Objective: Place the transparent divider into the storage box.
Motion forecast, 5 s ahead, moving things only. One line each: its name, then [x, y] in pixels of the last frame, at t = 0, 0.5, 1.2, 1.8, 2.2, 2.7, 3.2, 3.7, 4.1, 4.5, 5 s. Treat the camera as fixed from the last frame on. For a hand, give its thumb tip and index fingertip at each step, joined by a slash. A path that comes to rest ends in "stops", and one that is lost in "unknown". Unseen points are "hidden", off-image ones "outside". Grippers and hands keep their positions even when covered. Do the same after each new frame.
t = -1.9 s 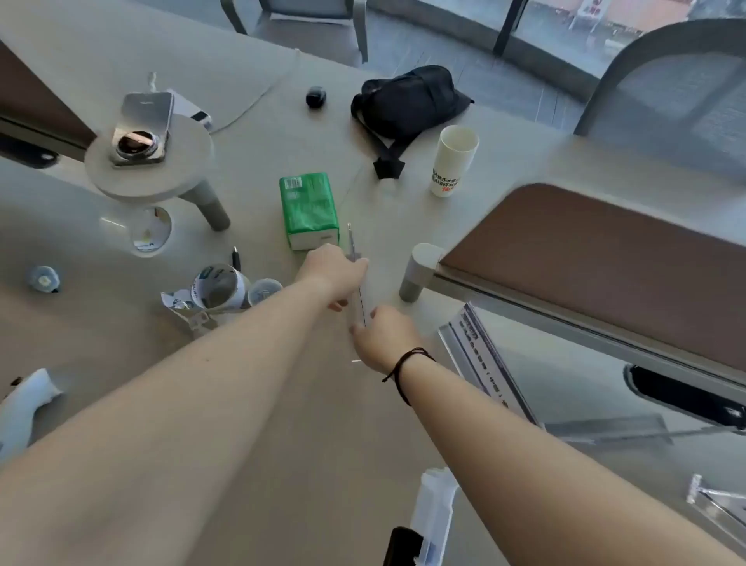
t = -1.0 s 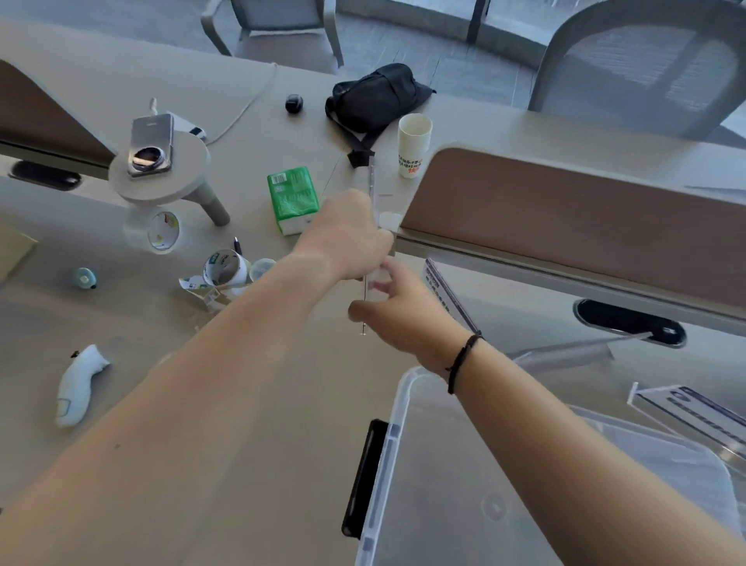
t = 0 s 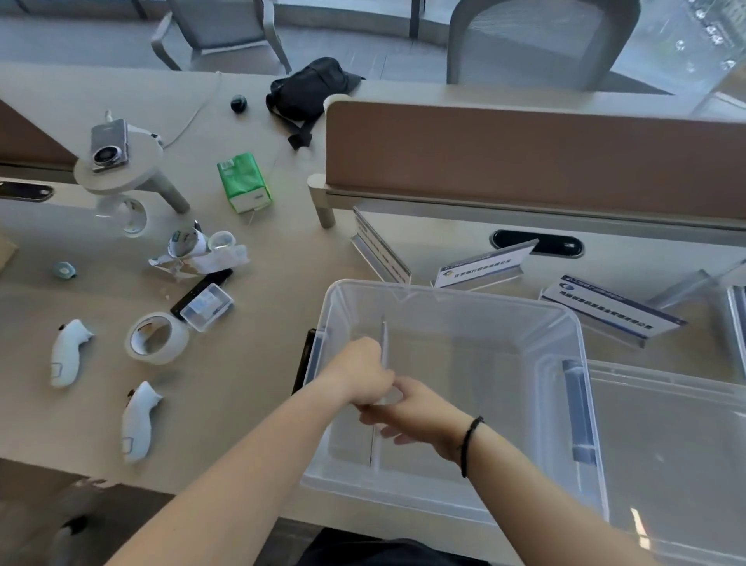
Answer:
clear acrylic sign holder with label card: [380, 391] [366, 386] [354, 371] [348, 389] stops
clear acrylic sign holder with label card: [380, 249] [380, 249] [380, 249] [380, 249] [380, 249] [380, 249] [379, 254] [377, 253] [364, 224] [374, 190] [410, 259]
left hand: [383, 370]/[372, 376] [364, 372]/[367, 376] [365, 364]/[355, 324] [380, 314]/[387, 305] [398, 204]/[401, 222] [372, 207]/[367, 221] [372, 217]/[363, 228] [364, 224]/[369, 230] [348, 197]/[348, 199] [365, 145]/[346, 149] [418, 216]/[384, 181]
right hand: [361, 412]/[365, 396] [353, 396]/[344, 392] unknown

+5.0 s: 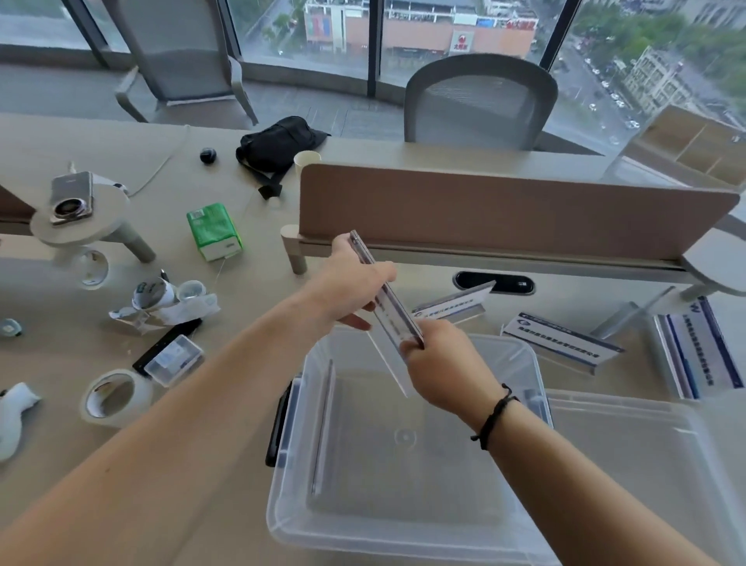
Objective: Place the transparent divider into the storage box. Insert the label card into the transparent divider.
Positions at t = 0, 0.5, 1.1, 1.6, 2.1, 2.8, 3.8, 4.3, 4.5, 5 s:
clear acrylic sign holder with label card: [386, 309] [381, 405] [370, 427] [363, 429] [355, 431] [355, 430] [348, 434] stops
left hand: [392, 271]/[359, 238] [396, 365]/[385, 349] [374, 396]/[376, 379] [369, 397]/[374, 369] [357, 386]/[359, 389] [346, 390]/[360, 363] [363, 350]/[373, 354] [430, 298]/[431, 310] [438, 288]/[441, 300] [435, 300]/[427, 289]
right hand: [412, 339]/[416, 358] [391, 439]/[396, 452] [372, 471]/[366, 464] [366, 468]/[361, 461] [350, 471]/[340, 460] [339, 469]/[333, 451] [365, 415]/[376, 404] [430, 339]/[428, 331] [463, 303]/[460, 296] [473, 282]/[467, 274]

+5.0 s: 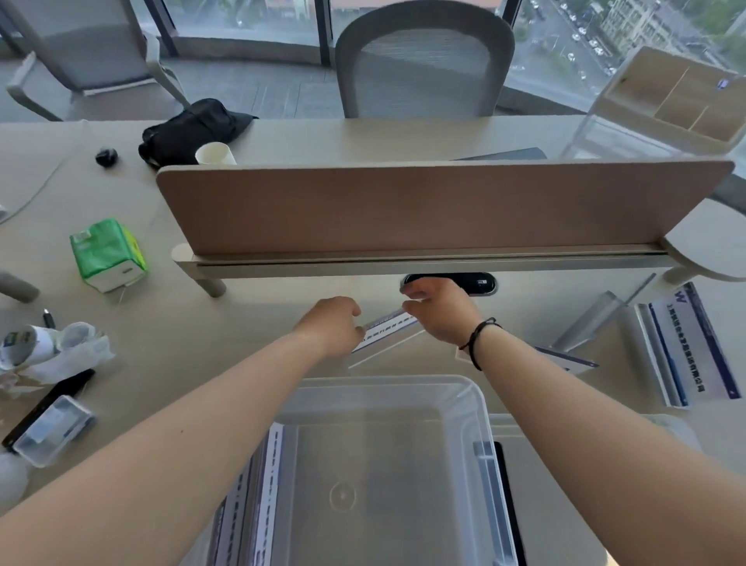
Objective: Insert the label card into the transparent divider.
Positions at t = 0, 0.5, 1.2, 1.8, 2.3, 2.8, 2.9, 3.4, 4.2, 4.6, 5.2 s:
clear acrylic sign holder with label card: [390, 329] [383, 332] [368, 315] [348, 358] [331, 534] [331, 537] [331, 531] [311, 504] [300, 504] [299, 503] [302, 496]
left hand: [362, 327]/[356, 311] [346, 340]/[353, 344] [321, 322]/[328, 330] [280, 354]/[277, 380] [289, 481]/[312, 483] [310, 461]/[333, 474] [315, 456]/[338, 467] [303, 451]/[315, 453] [285, 461]/[308, 450] [287, 451]/[308, 422] [282, 448]/[306, 417]
right hand: [405, 302]/[400, 290] [419, 313]/[401, 309] [416, 298]/[411, 308] [389, 354]/[407, 363] [360, 559]/outside [340, 560]/[343, 562] [337, 551]/[339, 555] [316, 528]/[312, 537] [295, 536]/[293, 543] [293, 536]/[293, 533] [278, 538]/[308, 489]

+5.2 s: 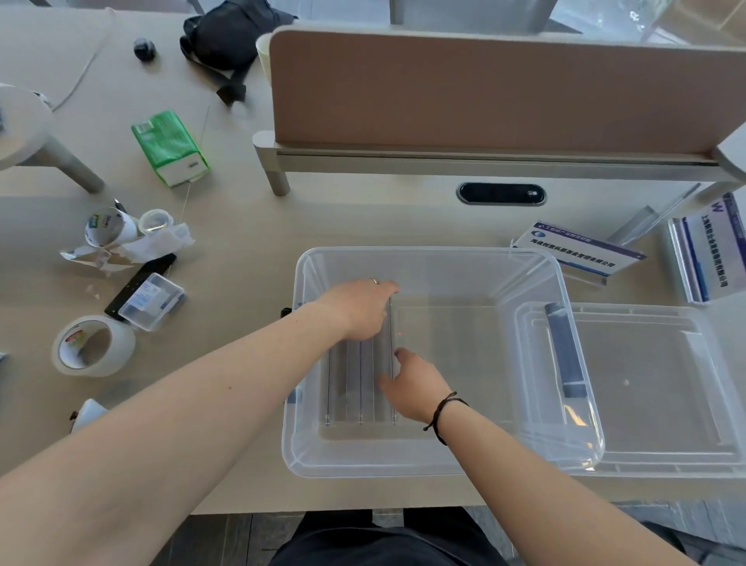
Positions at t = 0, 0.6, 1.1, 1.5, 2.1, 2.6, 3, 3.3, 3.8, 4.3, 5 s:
clear acrylic sign holder with label card: [577, 252] [577, 252] [577, 252] [577, 252] [574, 246] [579, 238] [590, 201] [595, 161] [493, 231] [465, 333] [441, 357]
left hand: [380, 307]/[395, 287] [446, 273]/[454, 265] [582, 215]/[578, 225] [599, 208]/[591, 203] [558, 229]/[554, 225] [559, 215]/[550, 224] [576, 176]/[567, 185] [573, 129]/[563, 140] [465, 200]/[455, 207] [446, 286]/[442, 293] [434, 309]/[445, 321]
right hand: [381, 374]/[394, 347] [414, 320]/[419, 319] [577, 231]/[565, 248] [654, 220]/[644, 210] [611, 248]/[600, 254] [612, 242]/[614, 253] [622, 199]/[615, 209] [633, 154]/[639, 170] [532, 222]/[547, 236] [496, 338]/[511, 359] [458, 380]/[461, 379]

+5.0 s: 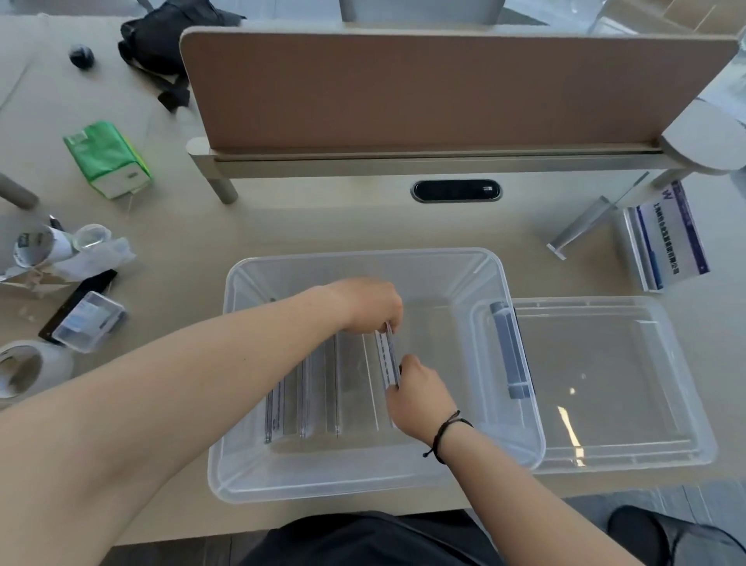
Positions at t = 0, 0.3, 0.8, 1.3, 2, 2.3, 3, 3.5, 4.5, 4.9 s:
clear acrylic sign holder with label card: [387, 364] [379, 363] [371, 366] [368, 365] [366, 362] [368, 368] stops
clear acrylic sign holder with label card: [589, 222] [589, 222] [589, 222] [589, 222] [589, 222] [589, 222] [589, 222] [589, 222] [572, 231] [572, 223]
left hand: [379, 315]/[392, 327] [370, 314]/[386, 327] [360, 315]/[380, 327] [354, 311]/[374, 324] [363, 279]/[379, 289] [365, 294]/[373, 302] [535, 240]/[536, 248] [627, 214]/[608, 212] [591, 226]/[589, 233] [597, 211]/[596, 219]
right hand: [404, 387]/[404, 387] [386, 390]/[390, 386] [365, 386]/[381, 397] [360, 386]/[369, 398] [361, 386]/[367, 398] [360, 386]/[367, 397] [521, 295]/[512, 289] [655, 222]/[649, 221] [630, 200]/[608, 200] [631, 190]/[614, 189]

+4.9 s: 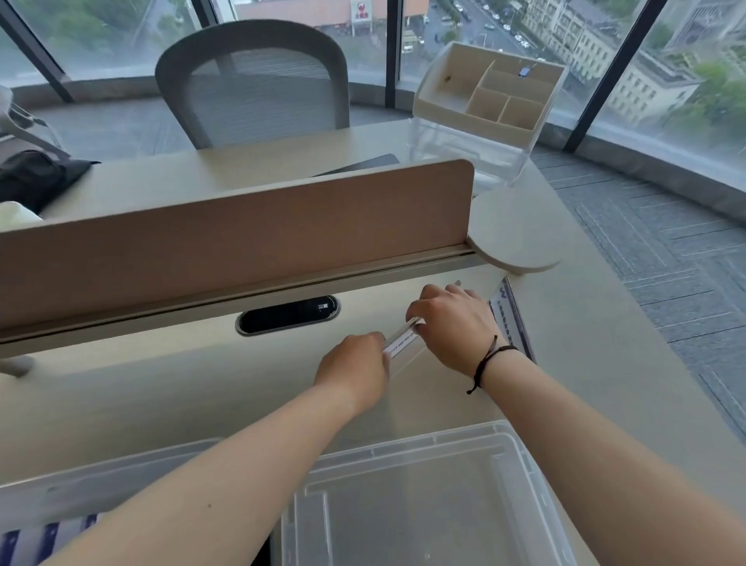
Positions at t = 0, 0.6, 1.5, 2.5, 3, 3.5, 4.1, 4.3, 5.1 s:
clear acrylic sign holder with label card: [408, 338] [262, 378] outside outside outside outside outside outside outside
left hand: [382, 350]/[379, 362] [205, 391]/[156, 422] outside [79, 523]/[111, 498] [76, 521]/[105, 502] [88, 521]/[123, 499] [84, 523]/[124, 504] [78, 529]/[70, 544] [169, 478]/[206, 483]
right hand: [422, 317]/[406, 316] [242, 354]/[250, 357] outside outside outside outside outside outside [151, 510]/[137, 517]

